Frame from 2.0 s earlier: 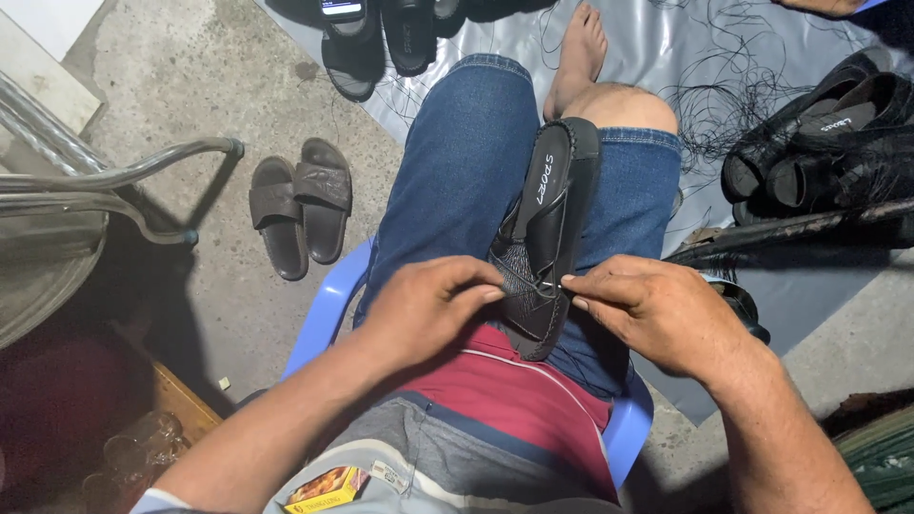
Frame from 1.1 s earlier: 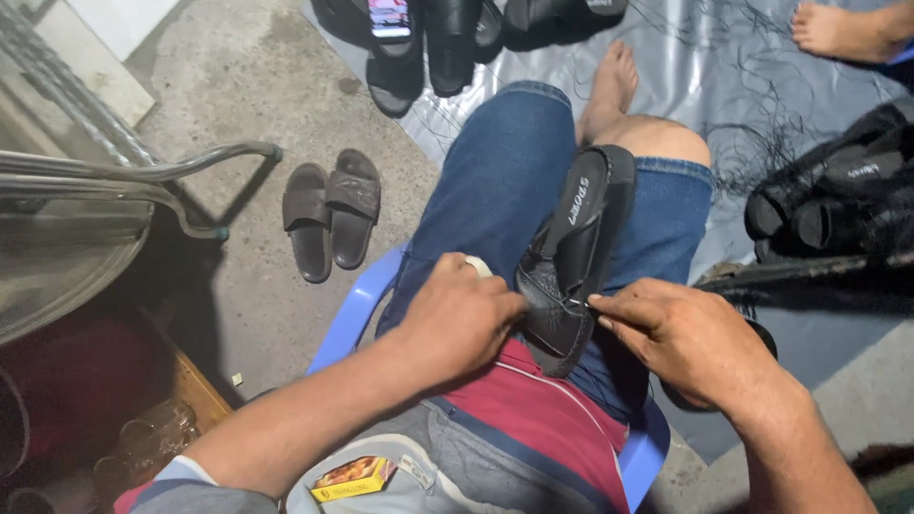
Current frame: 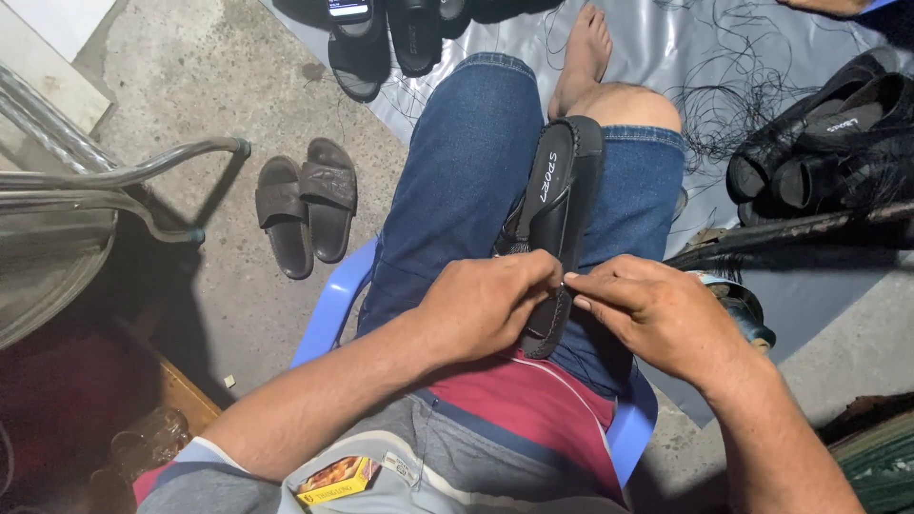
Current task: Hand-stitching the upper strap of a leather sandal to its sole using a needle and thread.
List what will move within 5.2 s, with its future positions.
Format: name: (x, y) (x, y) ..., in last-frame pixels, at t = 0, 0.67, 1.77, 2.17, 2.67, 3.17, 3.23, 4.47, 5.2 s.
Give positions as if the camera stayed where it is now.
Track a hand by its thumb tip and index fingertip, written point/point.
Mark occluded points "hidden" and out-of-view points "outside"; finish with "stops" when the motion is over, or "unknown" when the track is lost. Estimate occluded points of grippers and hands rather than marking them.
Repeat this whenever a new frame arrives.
brass-handled stitching awl: (574, 288) (651, 296) outside (616, 293) (623, 296) (627, 298) (628, 296) (572, 289) hidden
left hand: (536, 295)/(552, 284) (520, 291)/(533, 260) (506, 293)/(512, 293) (497, 304)/(495, 305) (535, 313)/(531, 274) (527, 292)/(535, 265) (525, 288)/(534, 264) (543, 321)/(531, 288) (552, 307)/(555, 292)
right hand: (578, 299)/(562, 284) (614, 311)/(605, 269) (862, 237)/(864, 204) (579, 284)/(580, 276) (585, 281)/(580, 277) (585, 283)/(577, 278) (584, 283)/(577, 279) (605, 303)/(566, 284) (601, 301)/(568, 278)

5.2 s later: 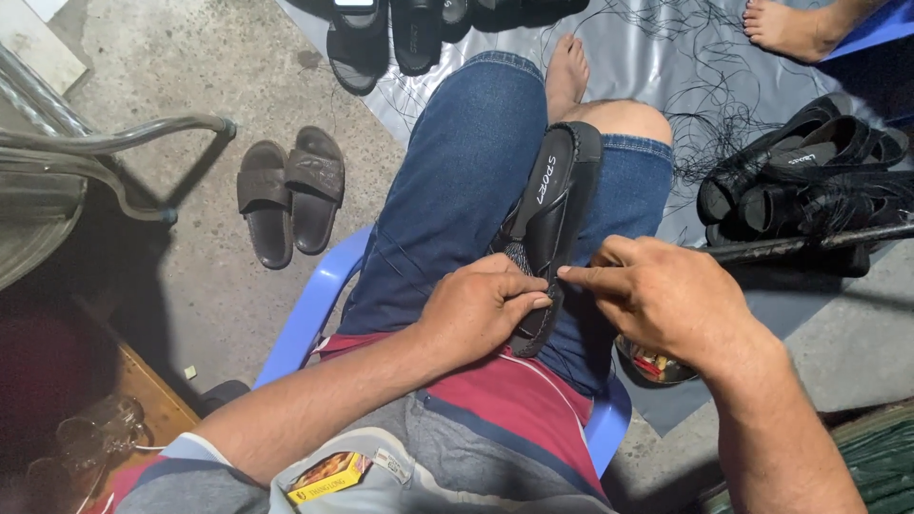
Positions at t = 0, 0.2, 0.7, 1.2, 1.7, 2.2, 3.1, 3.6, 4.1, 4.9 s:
left hand: (546, 299)/(548, 286) (549, 300)/(552, 287) (546, 299)/(552, 287) (541, 298)/(548, 286) (543, 298)/(550, 287) (542, 298)/(548, 288) (538, 298)/(547, 284) (514, 293)/(512, 302) (521, 287)/(515, 266) (518, 288)/(517, 269)
right hand: (593, 296)/(562, 273) (593, 296)/(566, 272) (594, 304)/(563, 275) (583, 288)/(555, 272) (592, 306)/(560, 275) (585, 304)/(560, 276) (582, 295)/(561, 280) (578, 293)/(556, 275) (584, 288)/(557, 273) (579, 278)/(564, 273)

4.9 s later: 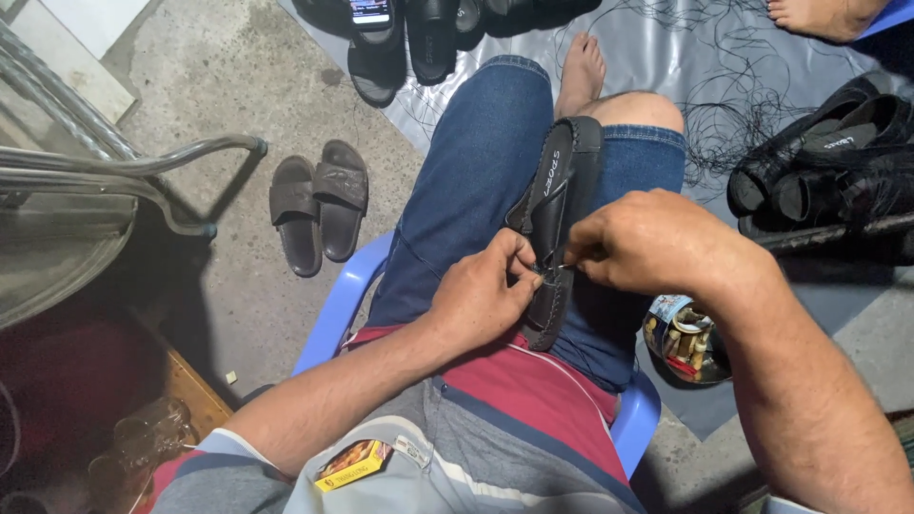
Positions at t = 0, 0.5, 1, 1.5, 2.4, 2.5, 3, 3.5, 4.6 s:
brass-handled stitching awl: (568, 266) (593, 272) (619, 280) (647, 287) (621, 279) (610, 280) (593, 281) (598, 278) (909, 235)
left hand: (531, 281)/(529, 262) (533, 283)/(553, 253) (544, 253)/(567, 239) (526, 247)/(536, 242) (514, 286)/(524, 261) (513, 287)/(524, 260) (510, 288)/(532, 254) (507, 291)/(523, 246) (499, 280)/(499, 252)
right hand: (591, 268)/(576, 265) (584, 283)/(583, 283) (649, 297)/(600, 262) (659, 307)/(634, 257) (584, 289)/(582, 283) (583, 288)/(581, 286) (564, 288)/(550, 286) (570, 279)/(557, 261) (867, 210)/(867, 166)

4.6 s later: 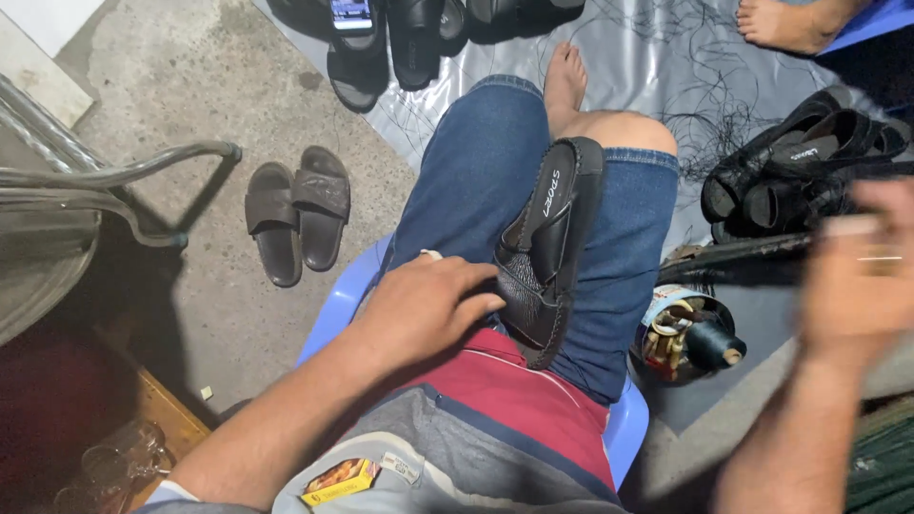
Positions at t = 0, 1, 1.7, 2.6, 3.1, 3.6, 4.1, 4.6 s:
black cross-strap leather sandal: (550, 250) (574, 244) (558, 251) (574, 264) (541, 252) (505, 252) (531, 260) (544, 244)
brass-handled stitching awl: (888, 260) (629, 288) (634, 305) (642, 152) (607, 149) (552, 127) (565, 207) (580, 291)
left hand: (500, 302)/(497, 272) (504, 275)/(537, 289) (528, 312)/(533, 265) (1, 271)/(12, 284) (511, 276)/(536, 223) (478, 257)/(472, 245) (538, 344)/(535, 299) (559, 316)/(543, 271)
right hand: (849, 234)/(851, 193) (592, 279)/(590, 268) (597, 303)/(592, 297) (619, 164)/(605, 144) (567, 146)/(572, 123) (526, 138)/(528, 126) (578, 204)/(568, 161) (608, 305)/(571, 285)

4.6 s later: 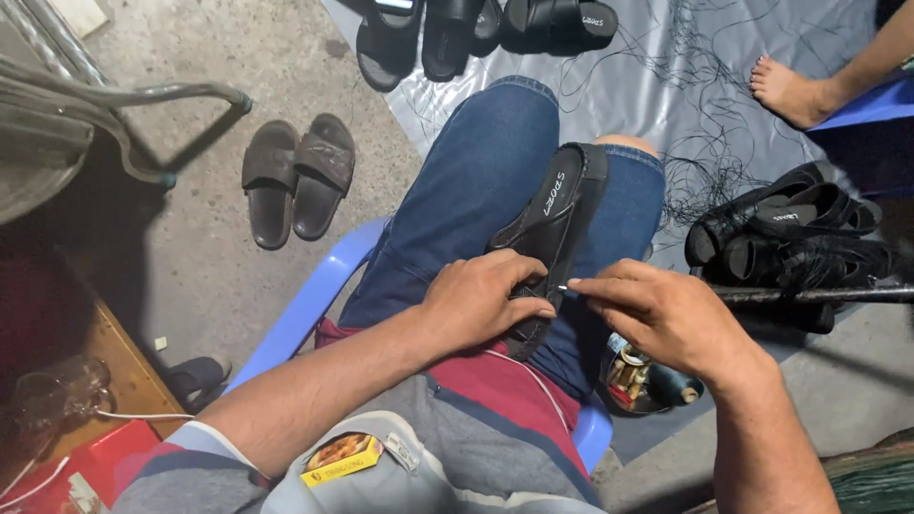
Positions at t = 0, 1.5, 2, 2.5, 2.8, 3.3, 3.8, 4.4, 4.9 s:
brass-handled stitching awl: (577, 293) hidden hidden hidden hidden (560, 281) (560, 280) (560, 279) (596, 285)
left hand: (553, 314)/(543, 270) (554, 305)/(539, 266) (552, 305)/(535, 264) (548, 305)/(534, 264) (542, 297)/(539, 259) (532, 296)/(531, 283) (567, 285)/(578, 282) (534, 279)/(540, 264) (544, 267)/(568, 251)
right hand: (601, 309)/(569, 285) (584, 298)/(563, 274) (582, 288)/(559, 270) (594, 292)/(558, 275) (577, 298)/(563, 280) (574, 297)/(559, 285) (583, 298)/(569, 285) (568, 295)/(560, 278) (642, 321)/(596, 278)

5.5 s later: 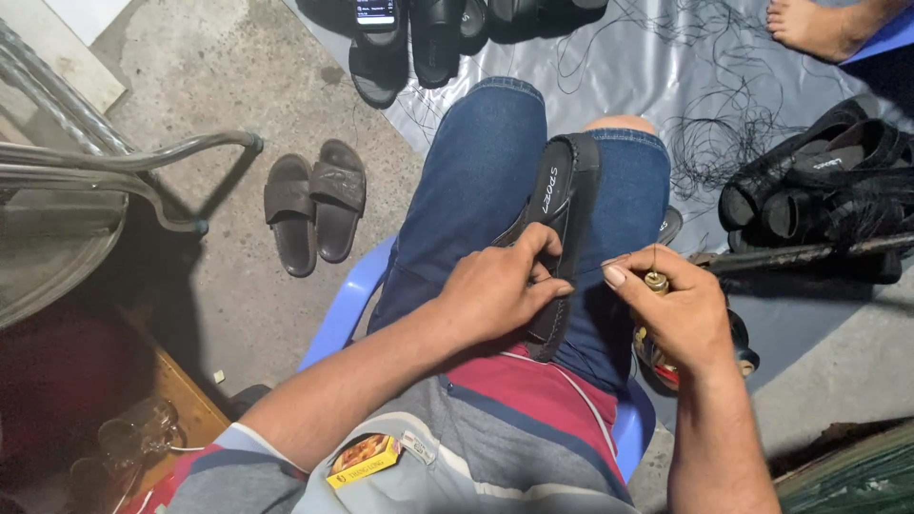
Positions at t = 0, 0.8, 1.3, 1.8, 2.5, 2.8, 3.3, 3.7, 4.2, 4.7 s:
black cross-strap leather sandal: (554, 240) (551, 240) (551, 235) (546, 245) (545, 247) (547, 246) (550, 243) (553, 230) (541, 258) (553, 245)
brass-handled stitching awl: (656, 280) (618, 284) (565, 300) (877, 242) (624, 266) (626, 272) (629, 280) (613, 307) (679, 278) (609, 281)
dark stitching thread: hidden (551, 299) (528, 288) (543, 297) hidden hidden hidden hidden hidden hidden
left hand: (561, 284)/(554, 249) (532, 300)/(544, 258) (524, 301)/(527, 263) (509, 287)/(512, 290) (535, 403)/(556, 421) (546, 311)/(539, 266) (528, 270)/(544, 249) (557, 324)/(579, 296) (106, 233)/(91, 247) (550, 309)/(550, 288)
right hand: (607, 273)/(612, 268) (583, 287)/(580, 290) (544, 300)/(535, 284) (827, 214)/(854, 181) (588, 260)/(588, 250) (591, 270)/(587, 259) (585, 278)/(581, 266) (578, 316)/(568, 306) (660, 282)/(656, 254) (584, 285)/(578, 259)

